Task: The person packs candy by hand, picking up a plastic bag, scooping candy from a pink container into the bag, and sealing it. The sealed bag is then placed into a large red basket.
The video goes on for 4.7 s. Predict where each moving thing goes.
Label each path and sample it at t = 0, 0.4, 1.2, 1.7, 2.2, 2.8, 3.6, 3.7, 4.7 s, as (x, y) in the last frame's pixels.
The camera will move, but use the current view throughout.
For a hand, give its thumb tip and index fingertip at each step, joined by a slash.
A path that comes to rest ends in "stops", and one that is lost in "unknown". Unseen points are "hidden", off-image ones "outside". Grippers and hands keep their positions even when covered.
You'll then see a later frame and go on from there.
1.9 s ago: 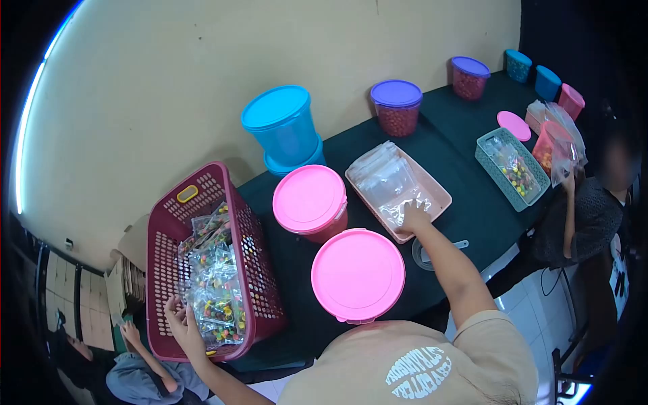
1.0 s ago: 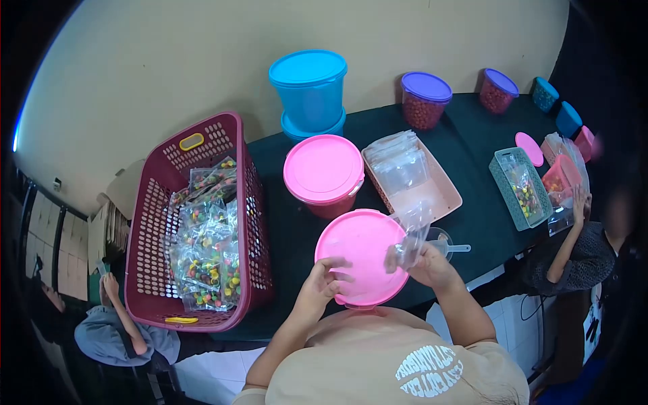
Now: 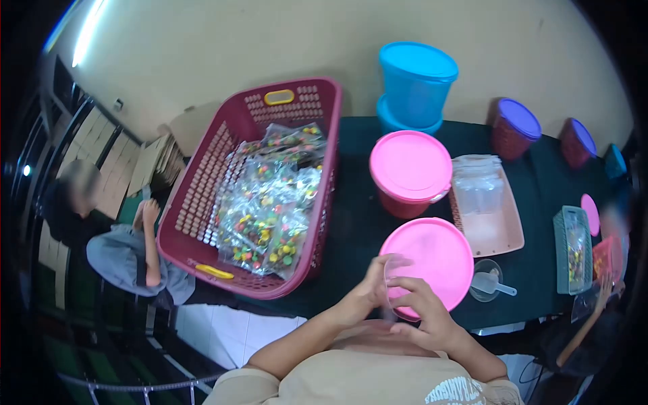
clear plastic zip bag: (389, 287) (383, 295) (411, 292) (410, 282) (424, 288) (404, 261) (350, 289) (344, 291) (389, 283)
round pink lid: (426, 267) (426, 267) (426, 267) (426, 267) (426, 267) (426, 267) (447, 244) (452, 231) (408, 166)
left hand: (382, 290)/(401, 255) (397, 299)/(406, 287) (418, 299)/(430, 255) (410, 304)/(422, 254) (426, 282)/(433, 271) (347, 226)/(426, 203) (307, 275)/(346, 225) (302, 279)/(341, 228) (396, 285)/(399, 263)
right hand: (390, 328)/(391, 305) (433, 286)/(451, 250) (411, 292)/(416, 290) (406, 283)/(407, 285) (436, 281)/(442, 285) (455, 284)/(462, 267) (464, 307)/(467, 301) (462, 294)/(467, 289) (489, 293)/(500, 287)

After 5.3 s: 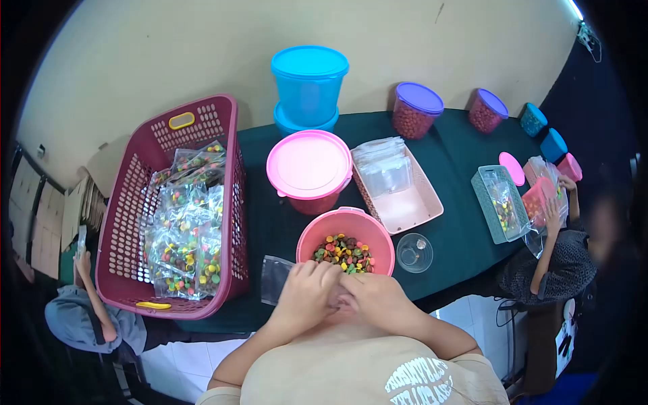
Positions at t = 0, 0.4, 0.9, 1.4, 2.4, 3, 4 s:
clear plastic zip bag: (294, 283) (280, 271) (299, 283) (297, 275) (294, 286) (301, 277) (296, 292)
small translucent plastic scoop: (395, 251) (369, 246) (328, 279) (352, 265) (336, 262) (340, 290) (343, 282)
left hand: (342, 305)/(339, 272) (291, 277)/(284, 256) (313, 289)/(302, 261) (314, 282)/(296, 251) (312, 302)/(312, 269) (317, 285)/(300, 262) (332, 302)/(325, 264)
right hand: (345, 299)/(342, 284) (384, 257)/(385, 248) (338, 278)/(337, 274) (369, 262)/(369, 265) (357, 275)/(366, 266) (347, 282)/(353, 279) (359, 268)/(370, 267)

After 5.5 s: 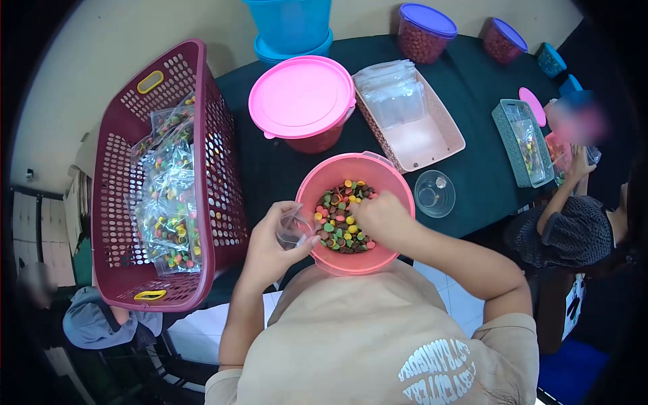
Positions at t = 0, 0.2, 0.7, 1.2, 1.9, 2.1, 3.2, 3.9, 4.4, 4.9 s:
clear plastic zip bag: (294, 231) (292, 226) (278, 225) (291, 235) (303, 233) (313, 245) (252, 266) (268, 276) (255, 271) (266, 264)
round pink lid: (302, 96) (302, 96) (302, 96) (302, 96) (302, 96) (302, 96) (302, 96) (296, 96) (338, 178) (339, 192)
small translucent plastic scoop: hidden hidden (341, 224) (361, 202) (344, 213) (331, 229) (436, 200) (439, 201) stops
left hand: (316, 241)/(303, 210) (314, 234)/(299, 205) (297, 227)/(282, 194) (308, 243)/(288, 204) (322, 243)/(305, 203) (346, 258)/(333, 210) (260, 266)/(240, 227) (294, 280)/(269, 243) (280, 274)/(246, 257) (294, 274)/(262, 237)
right hand: (360, 216)/(360, 212) (349, 226)/(344, 220) (352, 207)/(354, 204) (390, 183)/(390, 188) (362, 197)/(369, 189) (348, 237)/(345, 227) (434, 222)/(443, 201) (320, 142)/(316, 131) (373, 233)/(371, 226) (367, 252)/(367, 244)

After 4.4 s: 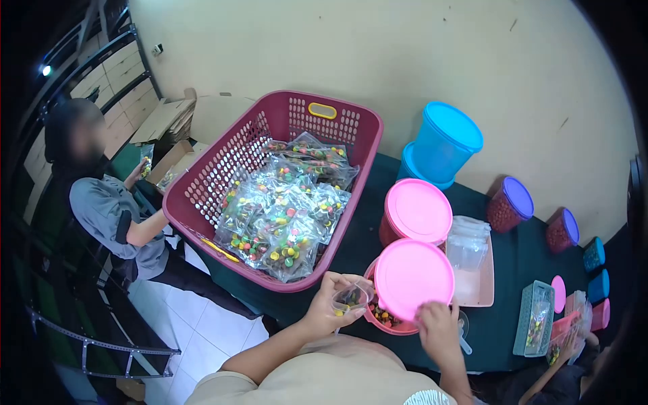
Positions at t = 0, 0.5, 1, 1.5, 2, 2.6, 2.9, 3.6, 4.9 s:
clear plastic zip bag: (348, 300) (373, 299) (353, 282) (375, 299) (402, 320) (403, 328) (400, 329) (389, 326) (400, 326)
round pink lid: (414, 279) (409, 288) stops
left hand: (365, 311)/(350, 288) (386, 313)/(384, 282) (357, 297)/(356, 261) (371, 313)/(372, 279) (395, 324)/(393, 304) (404, 324)/(401, 320) (402, 323)/(396, 320) (385, 308)/(379, 310) (401, 320)/(398, 319)
right hand: (417, 324)/(420, 318) (404, 335)/(408, 329) (402, 338)/(406, 332) (389, 334)/(396, 326) (404, 327)/(410, 316) (405, 329)/(408, 324) (408, 326)/(412, 322) (407, 325)/(409, 326) (404, 324)/(405, 322)

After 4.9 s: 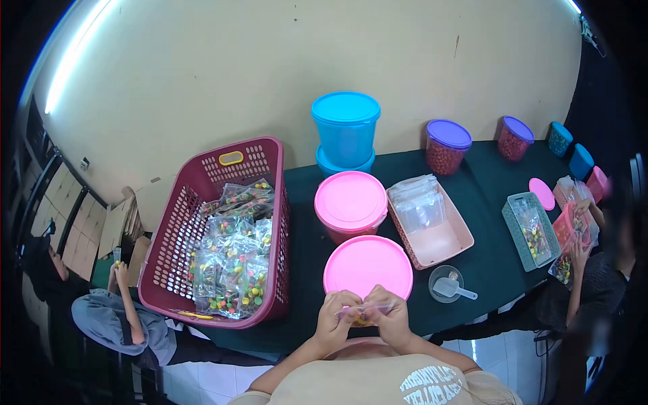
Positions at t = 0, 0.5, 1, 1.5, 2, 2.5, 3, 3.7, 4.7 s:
clear plastic zip bag: (361, 314) (357, 319) (352, 304) (377, 266) (256, 224) (211, 248) stops
left hand: (358, 308)/(359, 308) (349, 315)/(345, 314) (335, 282)/(335, 287) (358, 285)/(359, 277) (251, 266)/(253, 256) (209, 272)/(204, 265) (206, 271)/(199, 262) (205, 266)/(199, 261) (200, 262)/(199, 257)
right hand: (363, 311)/(364, 308) (363, 316)/(368, 311) (360, 300)/(365, 278) (378, 280)/(370, 277) (264, 249)/(263, 228) (221, 256)/(224, 254) (219, 253)/(220, 252) (221, 245)/(226, 250) (211, 241)/(226, 224)

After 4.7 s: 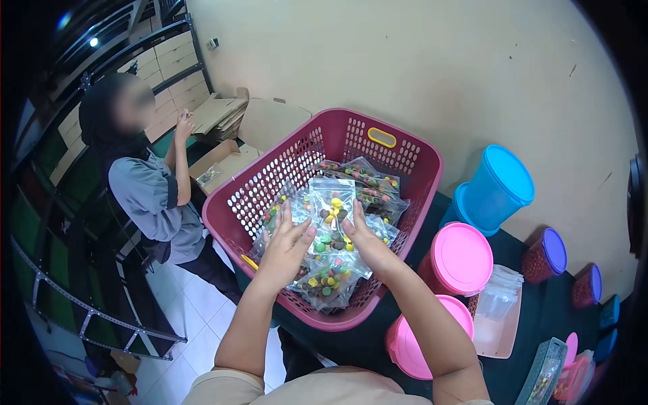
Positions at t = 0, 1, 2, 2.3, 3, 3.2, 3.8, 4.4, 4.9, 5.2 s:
clear plastic zip bag: hidden hidden (505, 307) (505, 310) (509, 318) (475, 317) (448, 388) (438, 380) (429, 388) (430, 389)
left hand: (313, 231)/(307, 219) (285, 254)/(286, 266) (488, 315)/(490, 301) (494, 322)/(503, 300) (503, 309)/(500, 311) (475, 302)/(476, 304) outside/(484, 367) (419, 395)/(461, 358) (412, 395)/(445, 370) (410, 400)/(449, 370)
right hand: (341, 218)/(355, 204) (455, 361)/(454, 362) (484, 308)/(494, 297) (499, 310)/(501, 310) (507, 375)/(511, 346) (465, 366)/(473, 348) (451, 375)/(451, 360) (444, 375)/(435, 380) (457, 385)/(427, 388) (456, 382)/(431, 384)

